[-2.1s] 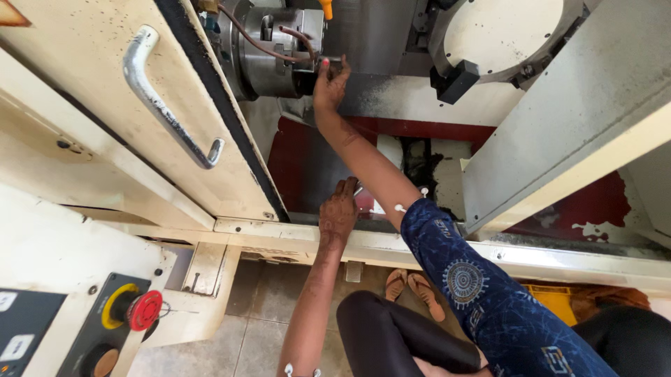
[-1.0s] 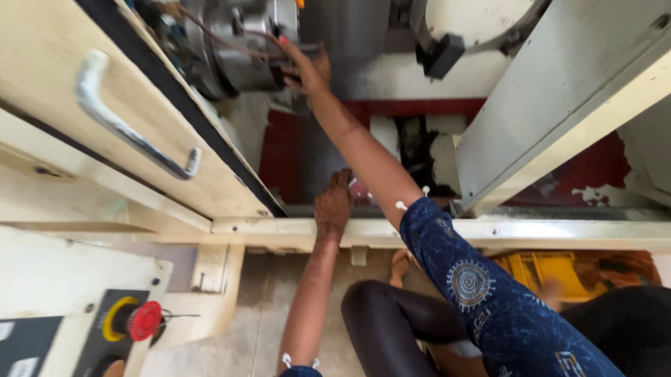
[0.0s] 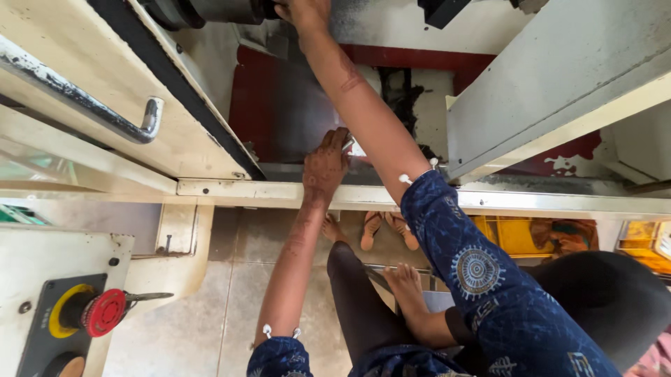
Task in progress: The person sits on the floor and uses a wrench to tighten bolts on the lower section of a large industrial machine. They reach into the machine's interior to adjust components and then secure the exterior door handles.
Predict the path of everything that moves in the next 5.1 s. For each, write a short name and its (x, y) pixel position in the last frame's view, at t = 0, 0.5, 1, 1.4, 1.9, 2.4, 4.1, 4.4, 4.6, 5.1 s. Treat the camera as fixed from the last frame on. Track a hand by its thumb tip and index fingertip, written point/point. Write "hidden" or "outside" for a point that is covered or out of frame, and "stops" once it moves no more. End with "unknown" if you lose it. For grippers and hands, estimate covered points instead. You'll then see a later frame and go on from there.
steel rod: hidden hidden hidden hidden hidden (534, 246) (600, 157) (604, 154) (598, 154) (583, 155)
bunch of steel rods: (347, 145) (348, 141) (341, 142) (339, 137) (335, 168) (516, 220) (619, 84) (618, 40) (618, 10) (598, 86)
left hand: (345, 150)/(344, 132) (340, 153)/(345, 132) (336, 150)/(341, 130) (333, 145)/(339, 127) (339, 155)/(346, 148) (539, 215)/(534, 206) (650, 23)/(636, 32) (667, 12)/(632, 19) outside (617, 64)/(608, 74)

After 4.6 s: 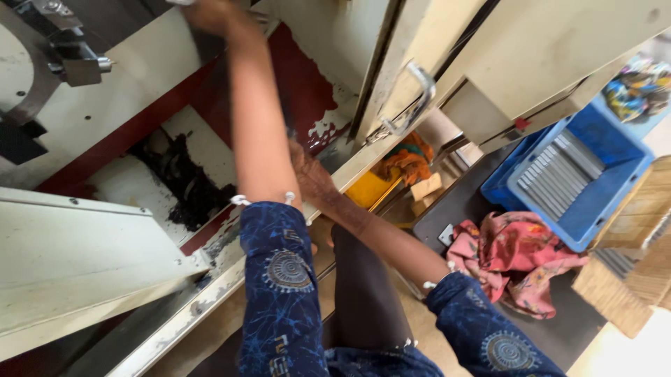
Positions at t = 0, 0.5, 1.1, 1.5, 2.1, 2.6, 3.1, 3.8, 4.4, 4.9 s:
steel rod: (283, 141) (275, 149) (277, 128) (278, 133) (222, 164) (217, 195) (216, 187) (282, 77) (219, 48) (174, 28)
bunch of steel rods: (199, 6) (200, 116) (195, 222) (205, 216) (204, 208) (192, 226) (187, 201) (224, 226) (227, 229) (225, 240)
left hand: outside (184, 96)/(197, 100) (199, 215)/(207, 210) (211, 209)/(218, 204) (196, 196)/(210, 190) (184, 214)/(173, 193) (185, 189)/(197, 185) (227, 222)/(223, 215) (231, 230)/(226, 220) (228, 236)/(224, 228)
right hand: (280, 170)/(289, 137) (284, 157)/(275, 133) (290, 137)/(274, 115) (284, 140)/(270, 121) (235, 192)/(222, 181) (219, 215)/(225, 210) (224, 192)/(214, 194) (261, 90)/(319, 47) (212, 68)/(164, 70) (197, 13)/(152, 41)

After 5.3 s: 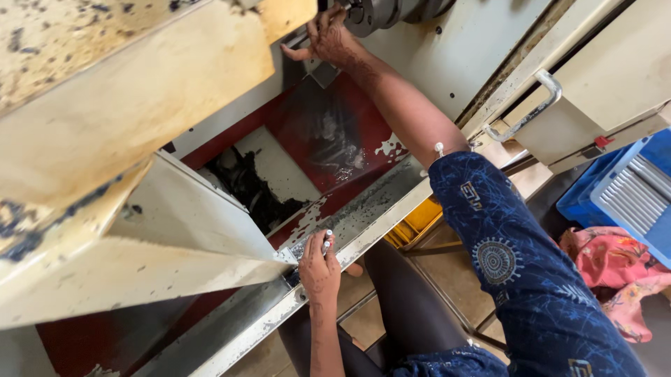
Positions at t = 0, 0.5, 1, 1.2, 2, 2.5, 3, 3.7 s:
steel rod: (300, 40) (307, 37) (313, 49) (317, 32) (346, 17) (338, 17) hidden hidden
bunch of steel rods: (327, 242) (328, 245) (328, 241) (327, 242) (325, 244) (327, 244) (336, 270) (182, 313)
left hand: (330, 241)/(325, 231) (331, 243)/(326, 233) (331, 243)/(325, 231) (330, 244)/(324, 233) (327, 248)/(322, 233) (331, 244)/(326, 234) (341, 258)/(342, 254) (182, 321)/(177, 306)
right hand: (319, 38)/(281, 46) (336, 23)/(294, 49) (323, 38)/(293, 54) (337, 32)/(299, 38) (375, 20)/(336, 19) (357, 26)/(329, 19) (344, 136)/(356, 125) (64, 268)/(54, 234)

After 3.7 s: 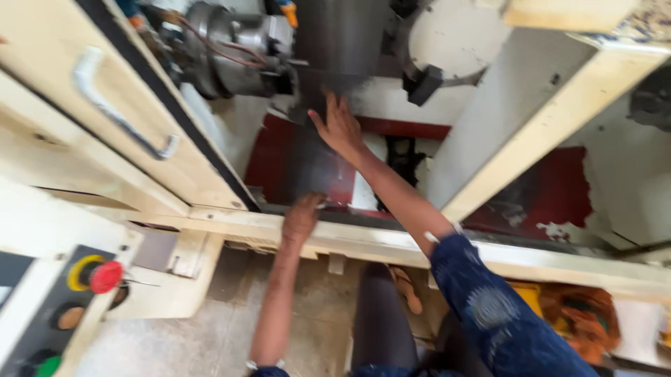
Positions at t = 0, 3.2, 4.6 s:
cream sliding machine door with handle: (110, 110) (110, 110) (233, 152)
cream sliding machine door with handle: hidden (587, 256) (659, 242)
bunch of steel rods: (320, 204) hidden (300, 207)
right hand: (311, 116)/(323, 94) (592, 244)/(551, 262) (572, 257)/(542, 267)

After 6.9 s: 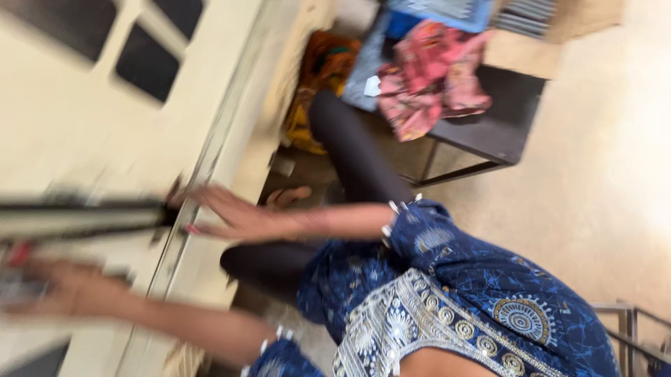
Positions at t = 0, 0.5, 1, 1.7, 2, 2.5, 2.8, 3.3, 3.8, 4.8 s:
cream sliding machine door with handle: (63, 314) (81, 279) (97, 248) stops
bunch of steel rods: (21, 287) (201, 208) (320, 157) (418, 157) (372, 89) (424, 92) (425, 91) (456, 94) (488, 151) (262, 194)
pink floral cloth: (432, 79) (432, 79) (432, 79) (432, 79) (412, 60) (442, 69) (450, 66) (437, 71) stops
small metal gauge block: (372, 86) (372, 86) (372, 86) (350, 95) (333, 84) (309, 102) (306, 110) (299, 158) (220, 223) (246, 201)
left hand: (45, 258)/outside (198, 182)/(175, 183) (341, 163)/(338, 157) (354, 90)/(336, 81) (325, 79)/(322, 78) (295, 87)/(302, 89) (292, 91)/(302, 102) (289, 131)/(300, 149) (199, 201)/(218, 212) (236, 188)/(249, 197)
right hand: (205, 230)/(195, 203) (331, 224)/(322, 226) (344, 184)/(331, 168) (401, 158)/(404, 160) (384, 104)/(382, 87) (431, 100)/(437, 97) (430, 100)/(438, 96) (435, 90)/(440, 81) (493, 149)/(459, 145) (265, 199)/(280, 214)

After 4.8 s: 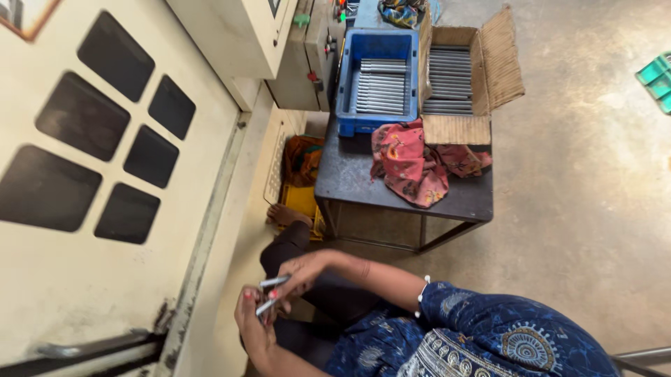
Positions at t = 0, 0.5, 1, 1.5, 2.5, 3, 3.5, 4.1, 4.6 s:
bunch of steel rods: (273, 294) (276, 297) (275, 297) (266, 309) (268, 313) (267, 312) (265, 315) (272, 322) (271, 321)
small metal gauge block: (258, 304) (261, 310) (249, 310) (243, 306) hidden hidden hidden hidden hidden
left hand: (247, 292)/(260, 299) (256, 289)/(264, 308) (236, 287)/(251, 304) (239, 291)/(250, 304) (252, 299)/(253, 307) (251, 300)/(253, 307) (249, 305)/(253, 309) (257, 305)/(259, 316) (252, 311)/(259, 323)
right hand: (277, 299)/(292, 313) (276, 307)/(295, 313) (277, 299)/(296, 309) (260, 307)/(288, 319) (258, 317)/(288, 315) (257, 318)/(288, 315) (257, 318)/(287, 317) (263, 326)/(293, 324) (261, 326)/(292, 321)

